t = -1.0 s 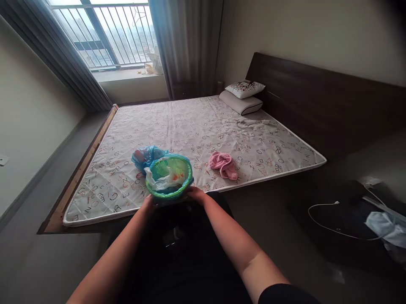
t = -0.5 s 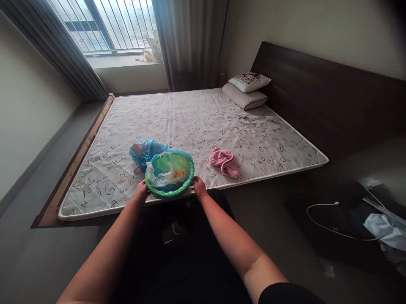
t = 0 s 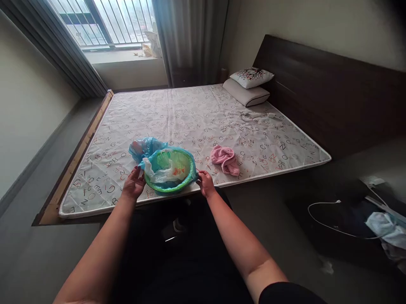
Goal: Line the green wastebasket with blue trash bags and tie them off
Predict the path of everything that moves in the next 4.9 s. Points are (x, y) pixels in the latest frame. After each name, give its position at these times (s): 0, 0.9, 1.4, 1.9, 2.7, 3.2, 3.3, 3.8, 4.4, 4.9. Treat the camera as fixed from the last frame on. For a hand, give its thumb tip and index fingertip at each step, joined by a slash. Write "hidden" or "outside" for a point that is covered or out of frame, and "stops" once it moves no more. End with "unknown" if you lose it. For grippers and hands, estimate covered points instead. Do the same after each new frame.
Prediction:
green plastic wastebasket: (170, 171) (180, 176) (185, 179) (179, 190) stops
blue drawstring trash bag: (170, 170) (180, 173) (183, 174) (169, 172) (161, 183) (161, 188) (158, 187) (163, 187) (163, 193) (155, 199)
right hand: (199, 173)/(201, 173) (205, 172)/(208, 175) (182, 150)/(185, 146) (153, 191)/(151, 188) (218, 155)/(220, 148) (245, 152)/(251, 138) (242, 153)/(255, 137) (207, 156)/(228, 131) (178, 174)/(183, 177) (169, 181)/(170, 165)

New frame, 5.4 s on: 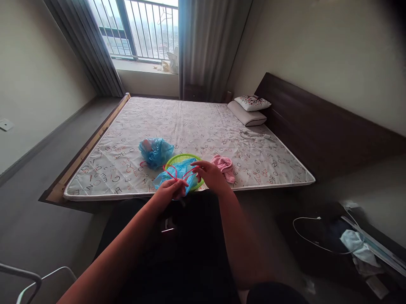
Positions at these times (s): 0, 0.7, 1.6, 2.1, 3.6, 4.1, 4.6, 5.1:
green plastic wastebasket: (184, 167) (184, 167) (184, 167) (184, 167) (188, 173) (182, 173) (170, 180) (168, 180)
blue drawstring trash bag: (178, 175) (181, 173) (181, 176) (181, 172) (108, 151) (116, 164) stops
left hand: (183, 180)/(187, 187) (172, 173)/(172, 180) (176, 181)/(180, 189) (176, 186)/(177, 195) (80, 140)/(88, 132) (145, 179)/(137, 174) (155, 191)/(145, 179) (154, 190)/(146, 178)
right hand: (194, 170)/(190, 167) (193, 172)/(189, 173) (179, 179)/(178, 179) (198, 163)/(197, 161) (196, 184)/(202, 176) (194, 181)/(195, 176) (182, 190)/(185, 181) (182, 190)/(185, 181)

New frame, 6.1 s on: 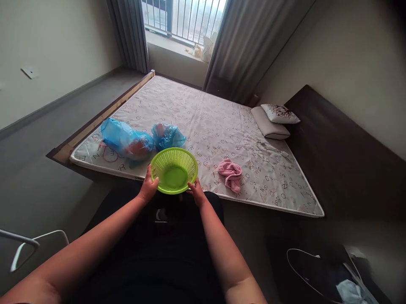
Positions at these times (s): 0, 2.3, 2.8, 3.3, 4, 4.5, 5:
green plastic wastebasket: (174, 171) (184, 175) (179, 177) (180, 175) (191, 169) (194, 167) (189, 168)
blue drawstring trash bag: (168, 137) (168, 137) (168, 137) (168, 137) (168, 137) (169, 138) (154, 145)
left hand: (158, 179)/(150, 164) (174, 186)/(172, 171) (171, 178)/(172, 167) (164, 175)/(165, 168) (160, 152)/(162, 157) (167, 140)/(166, 139) (131, 140)/(127, 133)

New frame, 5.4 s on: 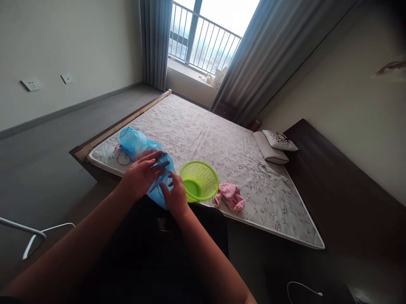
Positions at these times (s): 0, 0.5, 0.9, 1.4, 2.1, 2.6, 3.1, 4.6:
blue drawstring trash bag: (161, 178) (169, 193) (173, 208) (175, 205) (172, 210) (170, 214) (165, 205) (160, 201)
left hand: (156, 161)/(162, 153) (159, 179)/(158, 170) (177, 192)/(176, 186) (167, 181)/(165, 183) (167, 191)/(165, 192) (173, 193)/(171, 197) unknown
right hand: (160, 183)/(166, 172) (175, 184)/(178, 178) (179, 190)/(180, 190) (188, 186)/(189, 184) (193, 186)/(190, 185) (186, 187)/(184, 188) (193, 189)/(190, 185) (207, 185)/(204, 181)

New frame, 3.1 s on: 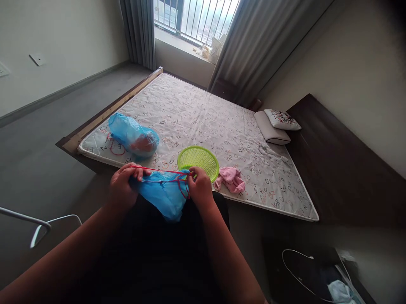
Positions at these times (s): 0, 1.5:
right hand: (190, 175)/(187, 172) (205, 170)/(202, 166)

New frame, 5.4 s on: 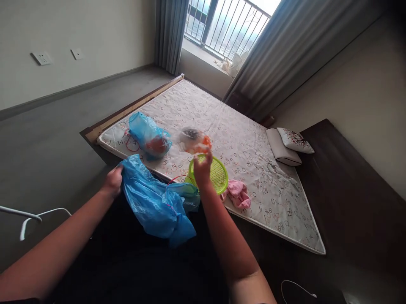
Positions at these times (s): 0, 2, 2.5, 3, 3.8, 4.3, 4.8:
blue drawstring trash bag: (150, 136) hidden (183, 179) (184, 214) (177, 226) (185, 222) (188, 219)
right hand: (196, 156)/(204, 147) (187, 204)/(183, 203) unknown

